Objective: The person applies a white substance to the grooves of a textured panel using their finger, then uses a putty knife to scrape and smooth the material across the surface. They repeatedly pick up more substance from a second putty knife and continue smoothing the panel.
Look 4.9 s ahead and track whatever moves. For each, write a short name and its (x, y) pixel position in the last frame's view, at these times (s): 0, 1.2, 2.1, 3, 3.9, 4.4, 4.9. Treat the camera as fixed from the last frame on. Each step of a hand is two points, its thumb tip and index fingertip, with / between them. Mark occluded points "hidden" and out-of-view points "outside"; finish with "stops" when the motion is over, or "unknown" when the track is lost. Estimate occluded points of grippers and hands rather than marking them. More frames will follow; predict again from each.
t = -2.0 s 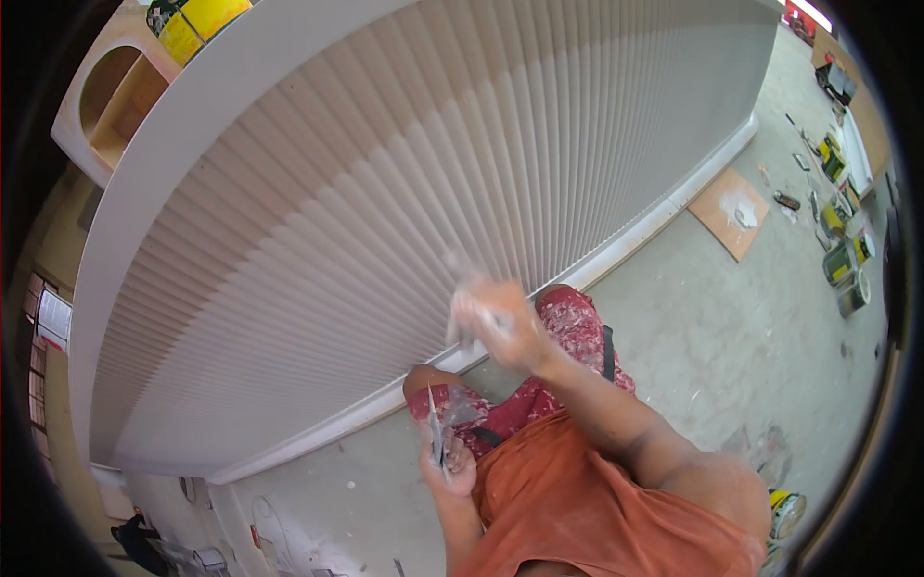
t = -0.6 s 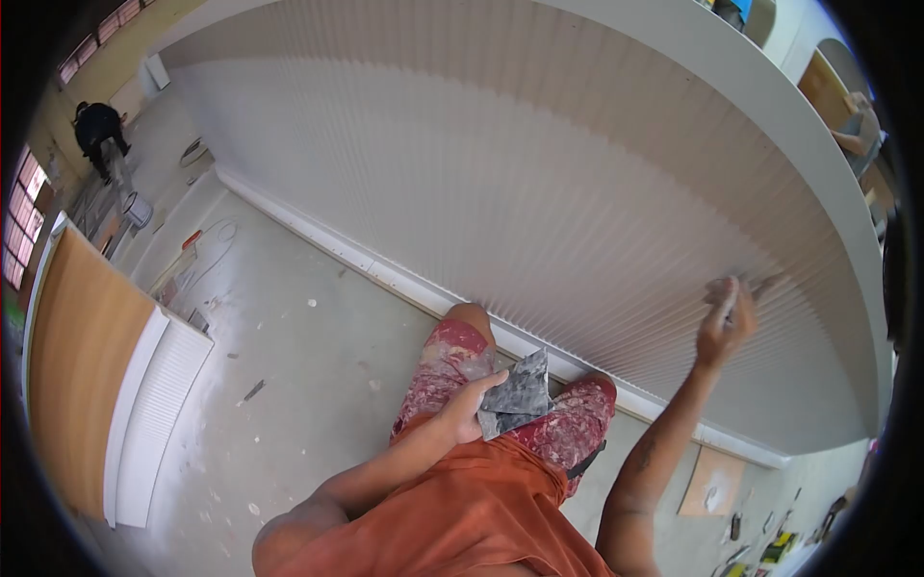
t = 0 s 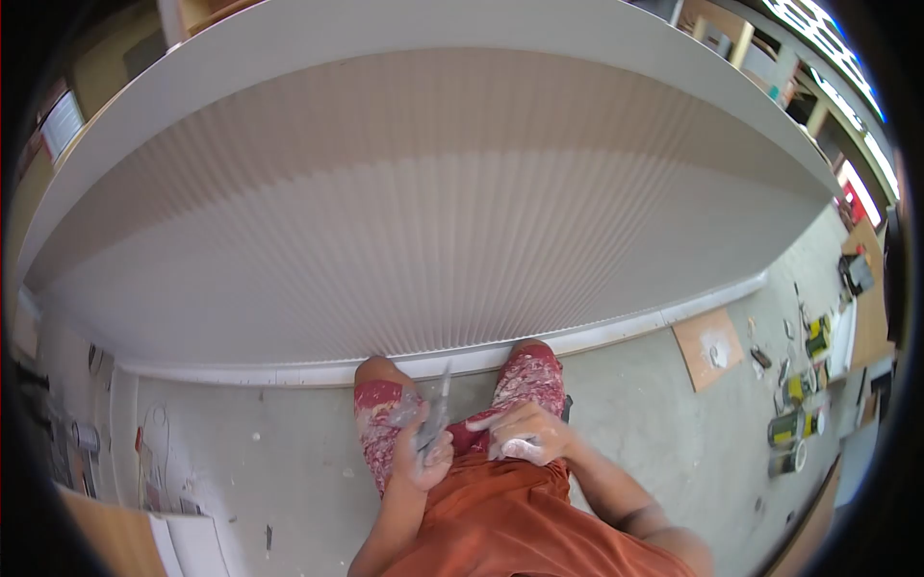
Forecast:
putty-smeared metal scraper: (436, 414) (457, 420) (407, 377) (403, 401) (414, 409) (417, 412) (404, 409)
metal scraper with taped grip: hidden hidden (525, 397) (487, 353) (526, 210) (536, 292) (502, 354)
left hand: (425, 405)/(441, 410) (440, 402)/(456, 406) (384, 391)/(391, 372) (380, 408)/(385, 398) (396, 411)/(395, 404) (396, 411)/(400, 400) (381, 398)/(394, 370)
right hand: (506, 441)/(505, 445) (503, 437)/(511, 443) (542, 393)/(542, 378) (506, 351)/(501, 348) (495, 238)/(542, 194) (527, 316)/(548, 271) (517, 374)/(502, 337)

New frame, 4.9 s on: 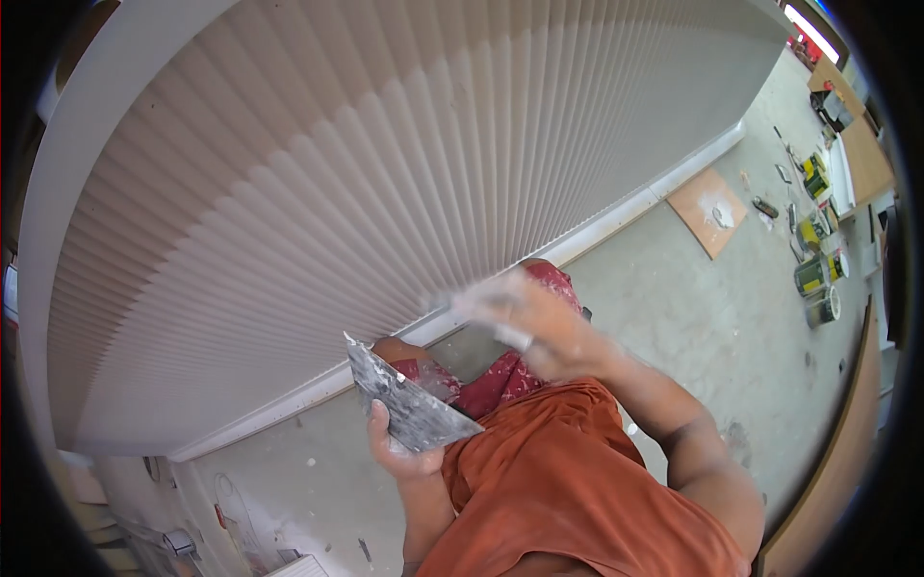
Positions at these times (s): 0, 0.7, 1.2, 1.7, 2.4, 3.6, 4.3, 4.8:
putty-smeared metal scraper: (404, 402) (438, 395) (435, 378) (473, 377) (475, 376) (472, 380) (448, 360) (415, 330)
metal scraper with taped grip: (476, 313) (486, 130) (480, 354) (514, 82) (521, 97) (510, 91) (547, 264) (532, 230)
left hand: (376, 402)/(379, 366) (411, 397)/(416, 374) (399, 377)/(416, 345) (443, 376)/(453, 354) (446, 377)/(456, 358) (451, 386)/(453, 368) (421, 379)/(415, 340) (424, 361)/(399, 316)
right hand: (504, 327)/(466, 297) (491, 145)/(484, 116) (501, 383)/(458, 375) (542, 123)/(491, 127) (565, 147)/(505, 145) (554, 137)/(495, 121) (545, 289)/(514, 257) (563, 258)/(527, 216)

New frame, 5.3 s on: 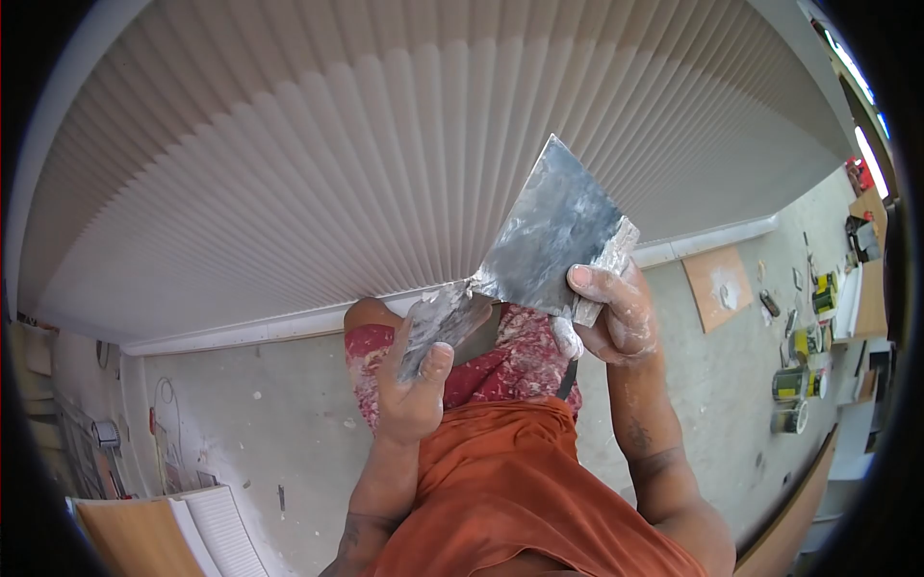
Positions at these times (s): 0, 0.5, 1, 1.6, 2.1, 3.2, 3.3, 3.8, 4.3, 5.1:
putty-smeared metal scraper: (440, 323) (471, 315) (452, 322) (443, 352) (420, 333) (423, 354) stops
metal scraper with taped grip: (556, 235) (563, 221) (578, 232) (528, 259) (565, 237) (620, 5) (621, 5) (623, 21) (619, 20) (633, 32)
left hand: (438, 344)/(430, 296) (437, 318)/(463, 285) (407, 320)/(428, 292) (448, 357)/(439, 316) (416, 354)/(412, 328) (415, 363)/(418, 357) (415, 363)/(419, 359) (415, 366)/(418, 361) (419, 366)/(424, 364) (418, 366)/(425, 367)
right hand: (577, 254)/(554, 218) (585, 257)/(554, 209) (582, 272)/(575, 224) (564, 277)/(526, 244) (587, 254)/(558, 206) (648, 15)/outside (649, 15)/outside (657, 34)/(626, 0) (684, 33)/outside (681, 47)/outside

